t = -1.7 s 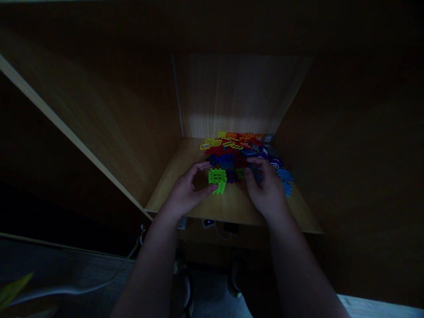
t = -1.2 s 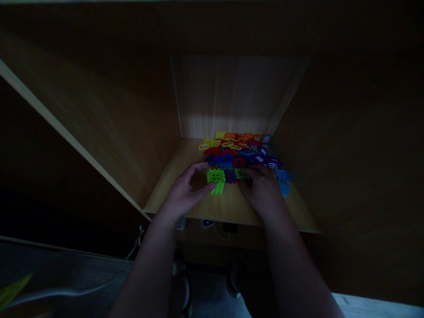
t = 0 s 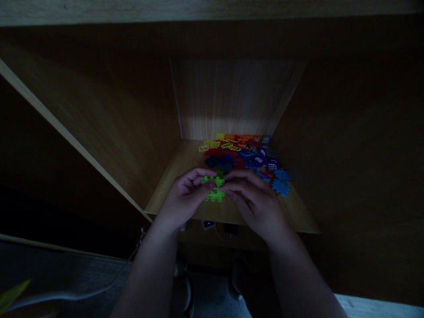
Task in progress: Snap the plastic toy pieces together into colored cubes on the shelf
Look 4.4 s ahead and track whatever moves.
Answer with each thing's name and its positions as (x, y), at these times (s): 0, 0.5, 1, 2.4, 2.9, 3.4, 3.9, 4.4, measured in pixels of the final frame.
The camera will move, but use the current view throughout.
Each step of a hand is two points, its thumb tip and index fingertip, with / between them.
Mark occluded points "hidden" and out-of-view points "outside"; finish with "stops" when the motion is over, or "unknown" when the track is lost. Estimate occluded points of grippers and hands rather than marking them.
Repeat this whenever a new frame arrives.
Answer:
stack of green toy pieces: (215, 193) (215, 193) (215, 193) (215, 182) stops
green toy frame piece: (214, 182) (209, 178) (218, 174) (215, 177) (216, 177) (215, 177) (216, 177) hidden
left hand: (218, 184)/(216, 176) (207, 175)/(196, 182) (203, 174)/(191, 174) (216, 187)/(210, 168) (215, 186)/(210, 168) (216, 186)/(210, 167) (216, 186)/(210, 167) (202, 174)/(200, 167)
right hand: (230, 192)/(220, 190) (216, 195)/(218, 180) (224, 185)/(233, 175) (220, 185)/(226, 170) (221, 185)/(225, 170) (221, 185)/(226, 169) (221, 184)/(225, 169) (230, 191)/(234, 182)

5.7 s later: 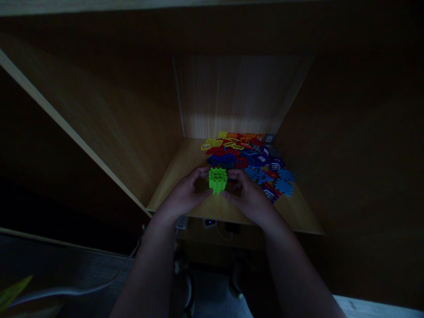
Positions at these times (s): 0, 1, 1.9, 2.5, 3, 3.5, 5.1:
stack of green toy pieces: (218, 180) (218, 180) (218, 180) (218, 180) (218, 180) (218, 181) (200, 179)
left hand: (213, 191)/(214, 171) (212, 191)/(213, 171) (213, 191)/(213, 171) (212, 190)/(213, 172) (213, 191)/(214, 172) (212, 192)/(213, 172) (238, 255)/(223, 262)
right hand: (224, 192)/(226, 175) (223, 192)/(224, 174) (223, 192)/(224, 174) (223, 192)/(224, 174) (224, 193)/(224, 175) (223, 194)/(223, 175) (206, 193)/(210, 167)

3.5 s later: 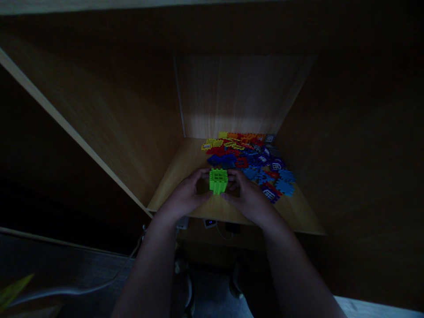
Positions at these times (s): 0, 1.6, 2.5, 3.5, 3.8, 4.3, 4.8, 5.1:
stack of green toy pieces: (219, 181) (201, 179) (175, 157) stops
left hand: (212, 193)/(214, 172) (239, 256)/(224, 263) (238, 295)/(221, 290) (230, 289)/(214, 280) (231, 288)/(216, 276) (228, 282)/(215, 274) stops
right hand: (223, 194)/(224, 175) (207, 193)/(211, 167) (180, 167)/(184, 150) (185, 164)/(183, 161) (185, 164)/(180, 163) (186, 160)/(181, 158) (186, 160)/(181, 157) (178, 158)/(183, 150)

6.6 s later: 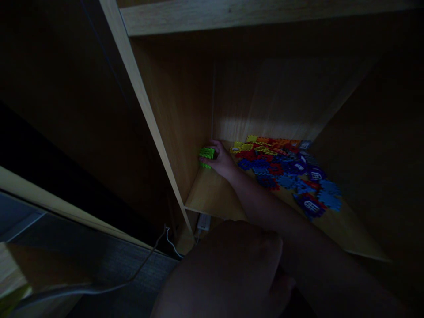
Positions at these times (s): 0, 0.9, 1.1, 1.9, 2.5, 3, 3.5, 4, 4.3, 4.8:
left hand: (298, 285)/(282, 280) (283, 283)/(272, 268) (283, 283)/(272, 266) (280, 279)/(271, 263) (278, 278)/(269, 265) (277, 275)/(270, 258) unknown
right hand: (200, 159)/(208, 141) (200, 159)/(205, 145) (199, 161)/(207, 144) (206, 163)/(210, 149) (205, 160)/(209, 151) (205, 160)/(208, 152) (201, 163)/(208, 144) (201, 162)/(207, 145) (201, 163)/(207, 147) (200, 166)/(209, 143)

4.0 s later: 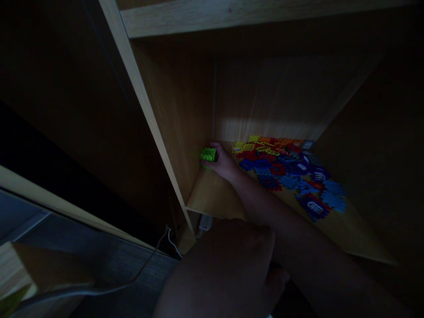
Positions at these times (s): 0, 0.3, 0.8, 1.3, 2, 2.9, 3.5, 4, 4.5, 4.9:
purple toy piece with white print: (314, 208) (314, 208) (314, 208) (314, 208) (314, 208) (314, 208) (315, 201) (326, 188) stops
light blue toy piece: hidden hidden hidden hidden hidden hidden hidden (303, 204) (298, 204) (282, 195)
left hand: (286, 277)/(272, 264) (285, 277)/(271, 261) (283, 275)/(272, 261) (280, 276)/(271, 259) (279, 275)/(271, 259) (266, 200)/(266, 191) (269, 202)/(272, 185) (271, 202)/(268, 184) (272, 204)/(275, 188) (266, 198)/(263, 184)
right hand: (202, 162)/(208, 145) (202, 164)/(208, 147) (201, 166)/(210, 144) (204, 165)/(213, 143) (205, 160)/(213, 143) (322, 195)/(328, 190) (310, 204)/(312, 199) (320, 188)/(327, 185) (310, 203)/(307, 207) (292, 198)/(283, 195)

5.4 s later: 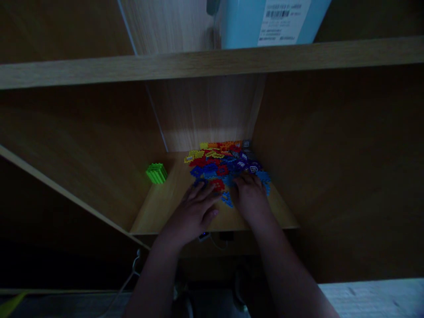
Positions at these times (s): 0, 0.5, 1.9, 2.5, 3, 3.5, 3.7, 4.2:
light blue toy piece: (227, 199) (226, 192) (227, 186) (215, 180) (214, 186) stops
light blue toy piece: hidden hidden hidden hidden hidden (210, 174) (206, 170) (189, 170)
left hand: (215, 210)/(222, 195) (219, 212)/(222, 192) (220, 204)/(216, 186) (220, 198)/(213, 184) (218, 200)/(216, 185) (207, 185)/(212, 179) (202, 181)/(206, 176) (192, 178)/(184, 173)
right hand: (235, 187)/(233, 183) (236, 185)/(234, 186) (237, 181)/(232, 180) (225, 186)/(222, 187) (221, 190)/(219, 192) (224, 188)/(221, 189) stops

